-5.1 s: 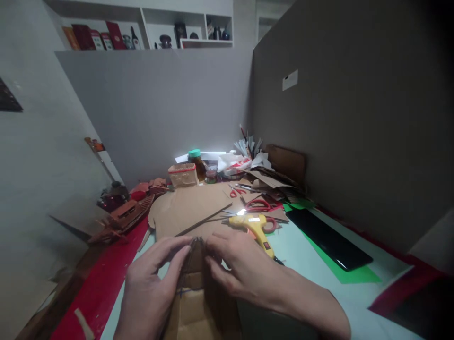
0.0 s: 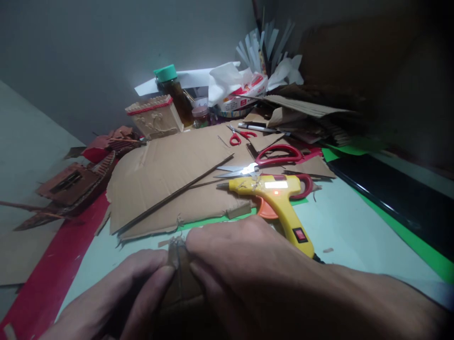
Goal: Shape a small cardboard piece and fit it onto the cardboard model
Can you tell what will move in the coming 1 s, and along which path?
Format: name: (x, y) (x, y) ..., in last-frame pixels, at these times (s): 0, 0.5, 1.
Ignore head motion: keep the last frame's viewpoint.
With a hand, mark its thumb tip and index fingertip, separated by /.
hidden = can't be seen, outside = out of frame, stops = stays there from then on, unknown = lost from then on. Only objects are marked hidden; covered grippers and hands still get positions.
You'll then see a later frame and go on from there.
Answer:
brown cardboard boat hull model: (183, 300) (185, 302) (182, 311)
right hand: (178, 269)/(187, 270) (208, 290)/(213, 319) (198, 273)/(204, 279)

